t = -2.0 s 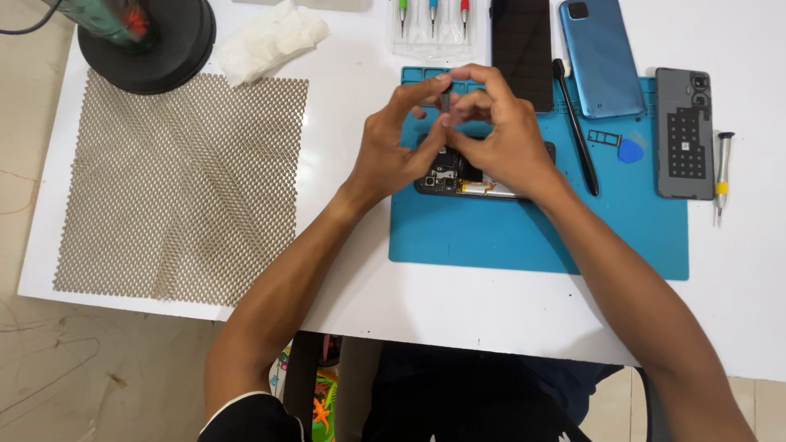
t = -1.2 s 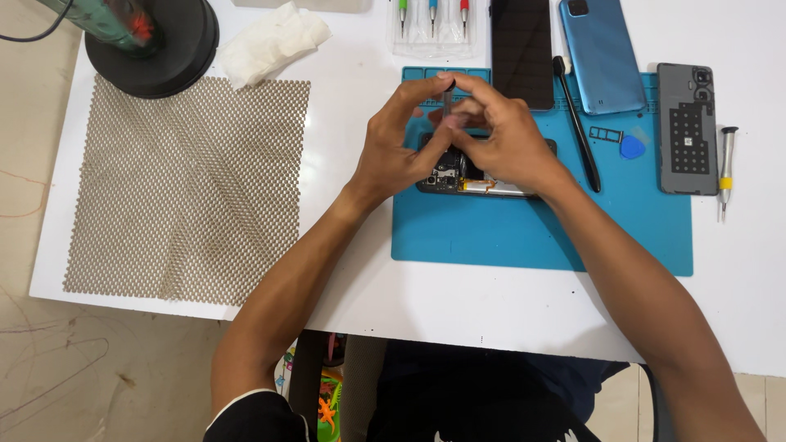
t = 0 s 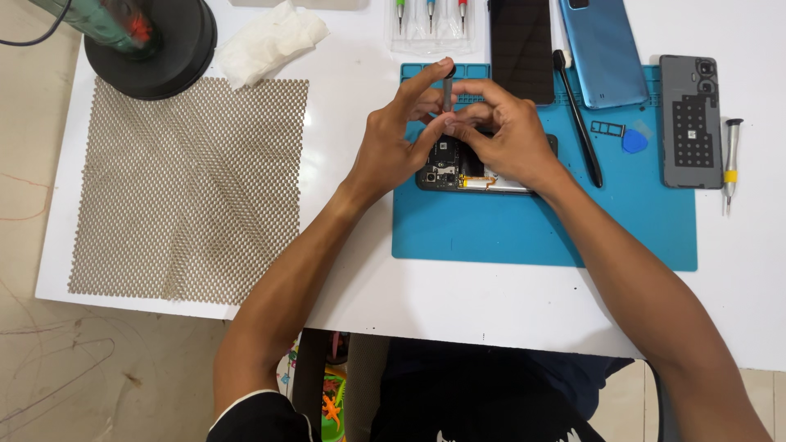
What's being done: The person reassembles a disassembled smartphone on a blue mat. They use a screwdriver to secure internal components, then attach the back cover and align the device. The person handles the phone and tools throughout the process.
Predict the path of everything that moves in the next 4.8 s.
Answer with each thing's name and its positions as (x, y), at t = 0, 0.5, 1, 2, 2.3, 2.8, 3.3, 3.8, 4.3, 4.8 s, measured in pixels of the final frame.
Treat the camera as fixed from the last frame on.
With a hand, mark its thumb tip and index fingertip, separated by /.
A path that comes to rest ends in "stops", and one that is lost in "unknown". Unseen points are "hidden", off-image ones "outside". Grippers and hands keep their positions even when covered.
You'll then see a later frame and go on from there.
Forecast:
precision screwdriver with orange band: (447, 103) (443, 100) (427, 91) (415, 70) (414, 81) (413, 82) stops
left hand: (452, 120)/(446, 61) (451, 120)/(441, 62) (424, 107)/(421, 66) (415, 92)/(417, 75) (419, 85)/(419, 75) (418, 84)/(419, 75) (413, 83)/(410, 71) (417, 86)/(405, 66) (417, 85)/(406, 72) (412, 82)/(401, 67)
right hand: (447, 129)/(449, 93) (476, 157)/(477, 95) (501, 215)/(506, 131) (494, 218)/(501, 137) (494, 220)/(488, 151) (467, 128)/(465, 108) (449, 118)/(445, 97) (457, 105)/(452, 94) (458, 110)/(449, 102) (460, 108)/(450, 101)

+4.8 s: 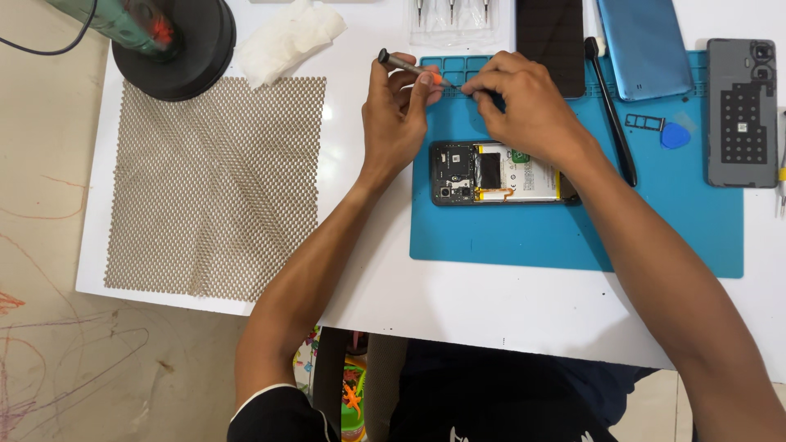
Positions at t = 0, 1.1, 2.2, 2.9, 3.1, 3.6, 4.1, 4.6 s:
opened smartphone with exposed battery: (504, 173) (504, 172) (488, 144) stops
precision screwdriver with orange band: (421, 74) (429, 105) (428, 78) (444, 97) stops
left hand: (426, 75)/(414, 59) (461, 166)/(427, 130) (430, 96)/(445, 74) (453, 108)/(409, 48) (450, 108)/(406, 50) (452, 107)/(411, 51) (453, 107)/(411, 61) (450, 107)/(406, 53)
right hand: (477, 99)/(465, 92) (478, 110)/(489, 105) (475, 146)/(480, 124) (481, 139)/(492, 119) (482, 140)/(492, 117) (481, 139)/(492, 119) (484, 137)/(494, 118) (484, 131)/(497, 113)

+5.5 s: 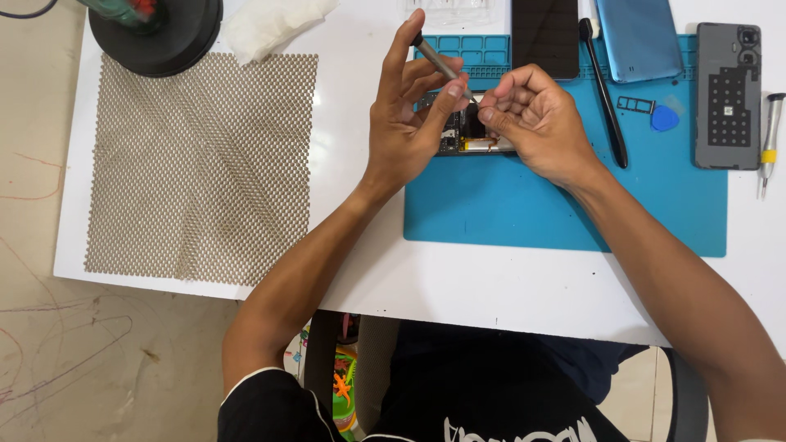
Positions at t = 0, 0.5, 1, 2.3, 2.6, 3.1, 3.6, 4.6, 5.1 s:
precision screwdriver with orange band: (448, 72) (445, 73) (446, 72) (463, 83) (462, 84) (458, 80) (458, 95) (470, 110) (468, 114)
left hand: (458, 94)/(414, 24) (453, 91)/(404, 25) (458, 94)/(409, 25) (470, 103)/(444, 34) (468, 105)/(442, 35) (466, 102)/(437, 28) (464, 118)/(465, 46) (468, 134)/(482, 84) (471, 146)/(479, 91)
right hand: (484, 113)/(497, 96) (484, 114)/(497, 95) (483, 114)/(495, 95) (475, 126)/(492, 103) (476, 125)/(494, 99) (476, 126)/(493, 99) (488, 140)/(479, 114) (467, 141)/(479, 99) (455, 140)/(473, 81)

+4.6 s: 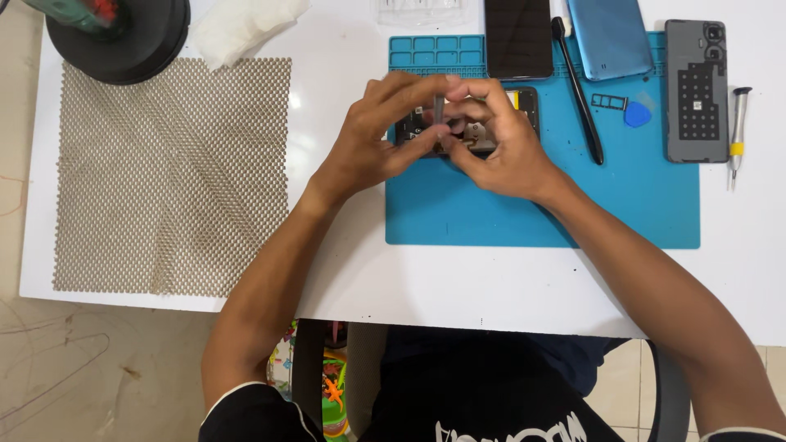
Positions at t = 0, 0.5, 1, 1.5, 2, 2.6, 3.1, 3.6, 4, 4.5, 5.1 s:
opened smartphone with exposed battery: (467, 123) (467, 123) (467, 123) (464, 122) (473, 131) (490, 61) (461, 73) (457, 70) (477, 83) (485, 83) (501, 90)
precision screwdriver with orange band: (440, 114) (437, 118) (434, 114) (412, 87) (386, 118) (396, 115) (407, 111) stops
black toothbrush: (578, 92) (578, 92) (578, 92) (578, 92) (578, 92) (578, 92) (578, 92) (632, 57) (540, 117) (583, 74) (621, 51)
left hand: (443, 134)/(453, 84) (446, 147)/(451, 91) (445, 134)/(455, 88) (427, 103)/(415, 29) (400, 105)/(387, 58) (430, 93)/(435, 65) (454, 120)/(442, 68) (455, 125)/(438, 60) (480, 129)/(460, 66) (482, 131)/(459, 63) (490, 139)/(472, 65)
right hand: (442, 141)/(453, 98) (431, 140)/(445, 80) (433, 157)/(432, 78) (471, 180)/(471, 85) (482, 182)/(478, 93) (463, 112)/(509, 29) (576, 103)/(602, 68) (615, 82)/(621, 66) (538, 134)/(523, 106) (578, 102)/(564, 75) (585, 91)/(582, 61)

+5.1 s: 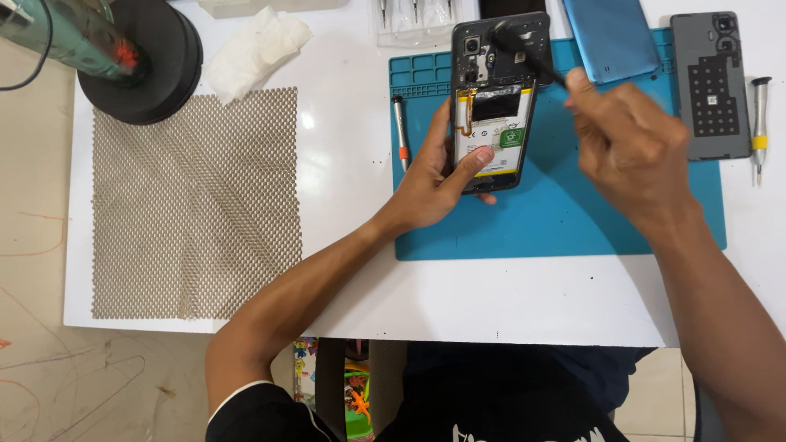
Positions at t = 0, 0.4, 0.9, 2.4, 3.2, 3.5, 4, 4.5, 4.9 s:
opened smartphone with exposed battery: (495, 107) (500, 109) (509, 112) (514, 116) (491, 103) (471, 96) (463, 90) (467, 91) (453, 87)
black toothbrush: (562, 81) (583, 73) (576, 71) (583, 71) (607, 69) (581, 110) (574, 119) (550, 147) (580, 140)
left hand: (488, 154)/(467, 85) (490, 158)/(473, 87) (495, 160)/(480, 85) (498, 162)/(481, 86) (487, 148)/(467, 80) (476, 137)/(458, 78) (473, 142)/(440, 74) (472, 150)/(440, 74) (463, 132)/(433, 76)
right hand: (576, 103)/(569, 75) (594, 99)/(592, 70) (579, 91)/(578, 64) (593, 93)/(588, 56) (625, 82)/(617, 60) (592, 120)/(586, 103) (583, 126)/(581, 113) (564, 159)/(558, 142) (592, 148)/(591, 132)

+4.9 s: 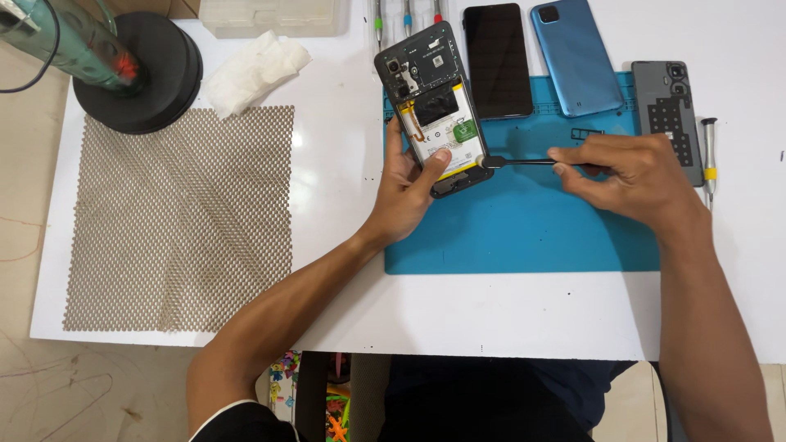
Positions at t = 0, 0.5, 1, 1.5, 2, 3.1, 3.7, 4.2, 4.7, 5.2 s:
opened smartphone with exposed battery: (436, 112) (439, 111) (435, 110) (433, 110) (432, 109) (441, 110) (441, 112) (441, 107) (448, 112) (354, 69)
black toothbrush: (550, 162) (535, 168) (509, 178) (493, 186) (486, 194) (492, 177) (491, 199) (541, 117) (546, 120) (549, 133)
left hand: (445, 152)/(418, 101) (447, 153)/(420, 103) (445, 151)/(420, 103) (440, 149)/(413, 100) (442, 149)/(417, 101) (446, 153)/(425, 103) (442, 152)/(422, 102) (443, 149)/(426, 104) (439, 145)/(427, 98) (342, 108)/(339, 68)
right hand: (561, 170)/(559, 156) (545, 176)/(542, 162) (524, 184)/(518, 171) (508, 200)/(493, 180) (500, 206)/(489, 190) (503, 187)/(498, 172) (504, 205)/(498, 196) (556, 137)/(554, 127) (543, 143)/(554, 125) (403, 173)/(429, 176)

